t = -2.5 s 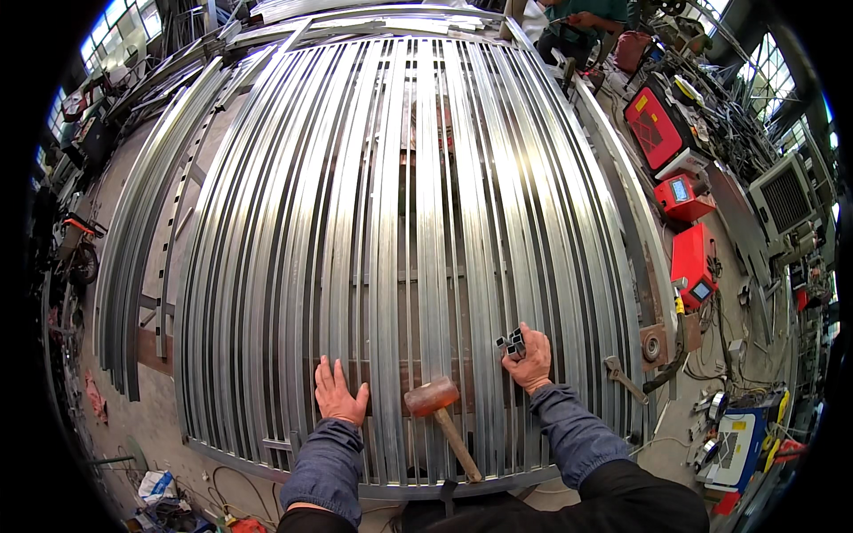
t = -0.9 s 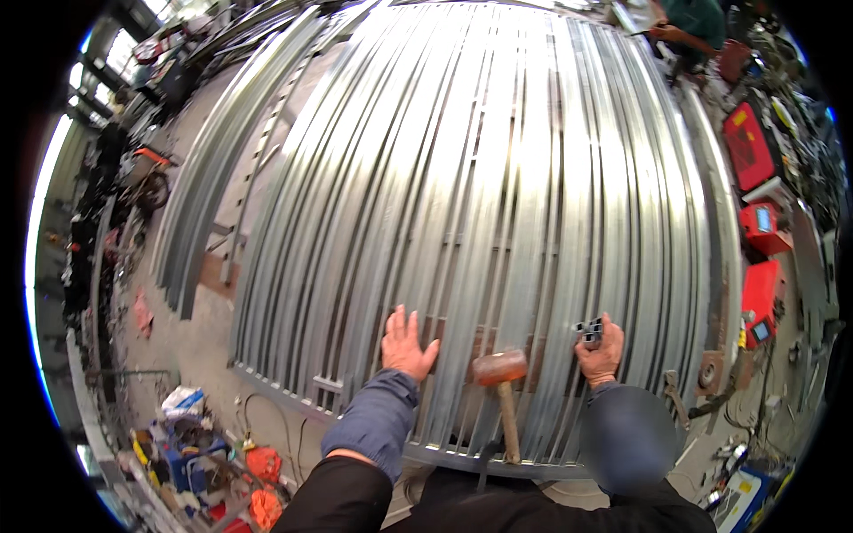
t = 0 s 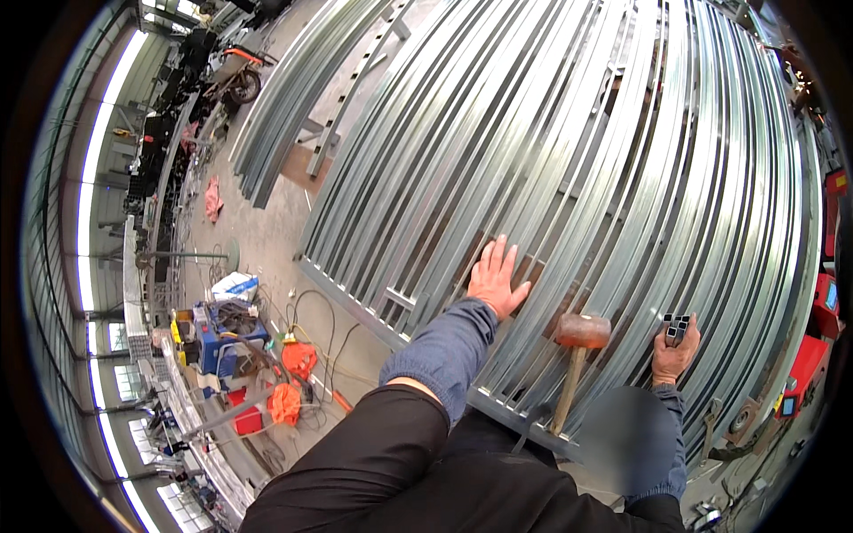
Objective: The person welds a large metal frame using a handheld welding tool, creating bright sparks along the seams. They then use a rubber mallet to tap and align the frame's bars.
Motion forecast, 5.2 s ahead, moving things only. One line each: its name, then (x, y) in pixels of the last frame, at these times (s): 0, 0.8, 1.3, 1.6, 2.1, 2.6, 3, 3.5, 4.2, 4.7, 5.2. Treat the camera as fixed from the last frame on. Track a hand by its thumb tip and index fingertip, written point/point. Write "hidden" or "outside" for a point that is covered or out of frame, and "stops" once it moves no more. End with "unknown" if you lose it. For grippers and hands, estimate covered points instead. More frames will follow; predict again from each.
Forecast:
bunch of short square metal tube pieces: (676, 329) (677, 328) (678, 328) (677, 328) (668, 329) (668, 328) (669, 330) (666, 328) (660, 319) stops
right hand: (668, 331)/(694, 313) (671, 331)/(695, 311) (670, 331)/(695, 312) (669, 332)/(695, 313) (662, 335)/(690, 314) (662, 333)/(691, 313) (662, 335)/(690, 314) (659, 334)/(688, 313) (647, 326)/(683, 304) stops

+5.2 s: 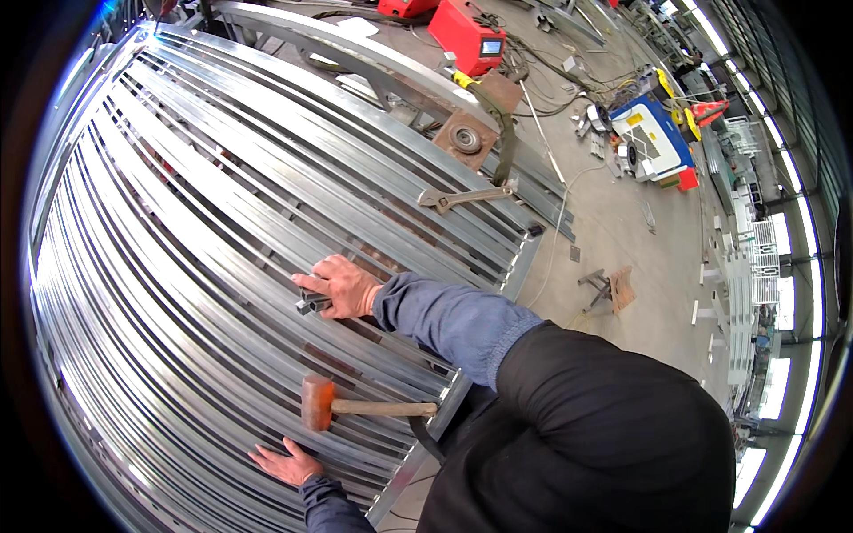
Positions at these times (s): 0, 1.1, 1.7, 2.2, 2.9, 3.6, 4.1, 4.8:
right hand: (320, 314)/(294, 276) (321, 307)/(293, 273) (319, 307)/(292, 274) (326, 308)/(297, 273) (329, 304)/(301, 271) stops

